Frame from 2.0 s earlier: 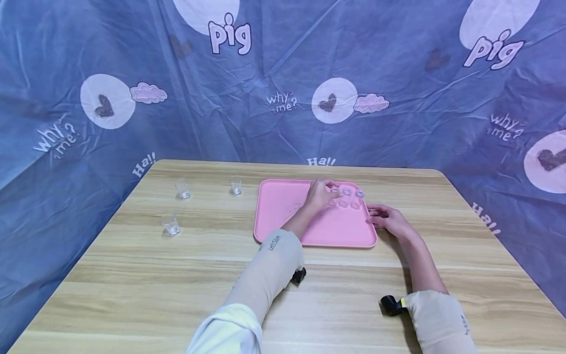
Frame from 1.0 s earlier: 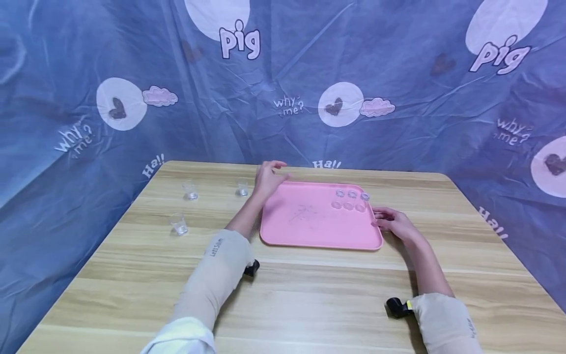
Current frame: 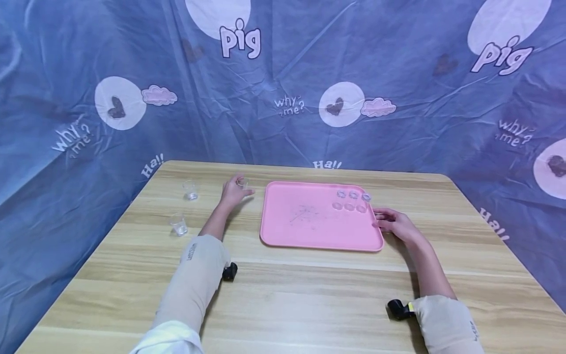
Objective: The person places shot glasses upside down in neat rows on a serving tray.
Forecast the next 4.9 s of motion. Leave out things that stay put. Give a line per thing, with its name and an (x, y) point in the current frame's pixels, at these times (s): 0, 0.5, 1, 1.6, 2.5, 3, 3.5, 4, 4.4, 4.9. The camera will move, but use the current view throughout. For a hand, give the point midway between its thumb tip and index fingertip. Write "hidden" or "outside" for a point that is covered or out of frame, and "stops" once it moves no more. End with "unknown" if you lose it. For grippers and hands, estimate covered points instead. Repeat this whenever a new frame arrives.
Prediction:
clear shot glass: (242, 184) (243, 188) (243, 188) (244, 187) (263, 173) (283, 172) (304, 176) (315, 185) (318, 191) (316, 190)
left hand: (252, 183) (251, 190) (249, 193) (249, 192) (269, 180) (289, 179) (310, 182) (322, 190) (324, 195) (322, 197)

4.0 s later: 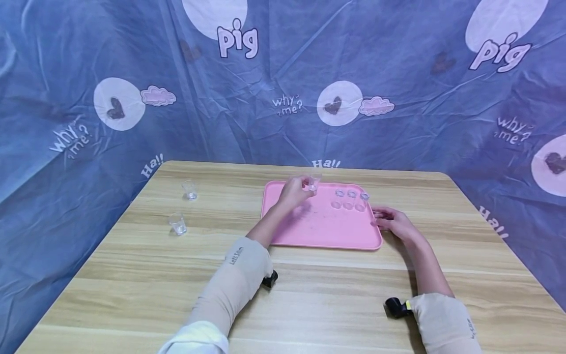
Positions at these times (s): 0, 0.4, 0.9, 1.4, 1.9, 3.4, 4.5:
clear shot glass: (313, 184) (316, 190) (314, 190) (314, 193) (316, 198) (326, 199) (326, 199)
left hand: (320, 189) (322, 194) (320, 196) (320, 195) (323, 190) (337, 192) (257, 178)

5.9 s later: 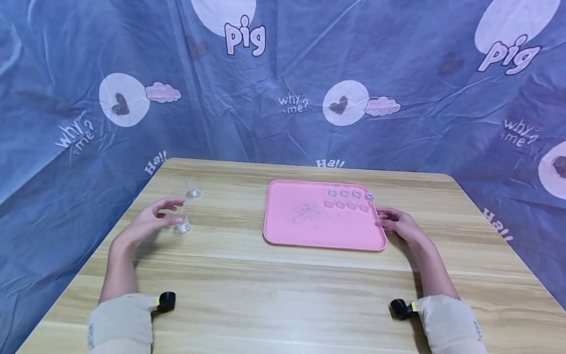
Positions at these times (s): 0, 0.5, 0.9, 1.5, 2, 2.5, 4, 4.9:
clear shot glass: (182, 222) (182, 222) (182, 222) (182, 222) (182, 221) (184, 222) (238, 190) (280, 187)
left hand: (184, 210) (182, 219) (184, 223) (185, 227) (187, 226) (189, 226) (245, 194) (286, 193)

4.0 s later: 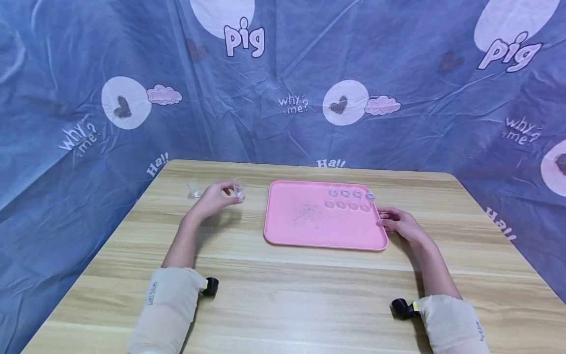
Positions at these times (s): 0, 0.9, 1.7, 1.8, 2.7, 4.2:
clear shot glass: (239, 191) (280, 187) (301, 189) (303, 190) (305, 188) (320, 198)
left hand: (245, 194) (286, 193) (309, 195) (310, 195) (309, 190) (330, 191)

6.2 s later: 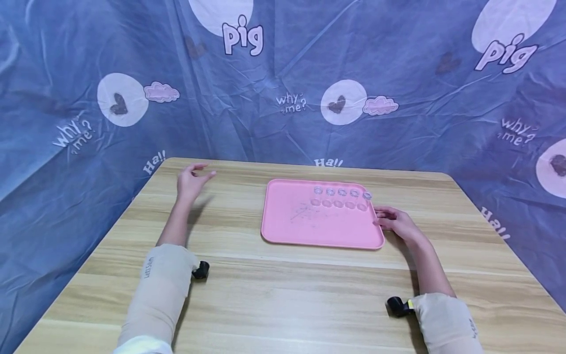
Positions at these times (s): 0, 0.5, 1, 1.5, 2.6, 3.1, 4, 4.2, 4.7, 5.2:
clear shot glass: (192, 188) (192, 188) (193, 188) (192, 188) (207, 183) (220, 180) (255, 178) (262, 178) (275, 180) (281, 180)
left hand: (213, 168) (193, 179) (197, 189) (196, 192) (212, 185) (226, 182) (261, 181) (268, 181) (281, 182) (287, 183)

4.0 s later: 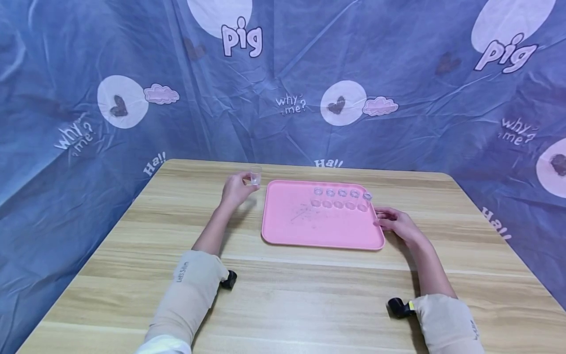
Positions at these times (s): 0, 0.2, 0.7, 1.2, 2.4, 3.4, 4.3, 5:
clear shot glass: (255, 179) (262, 179) (275, 181) (281, 181) (288, 182) (298, 181) (298, 195) (305, 198)
left hand: (261, 182) (268, 182) (281, 183) (287, 184) (295, 186) (298, 186) (305, 185) (313, 189)

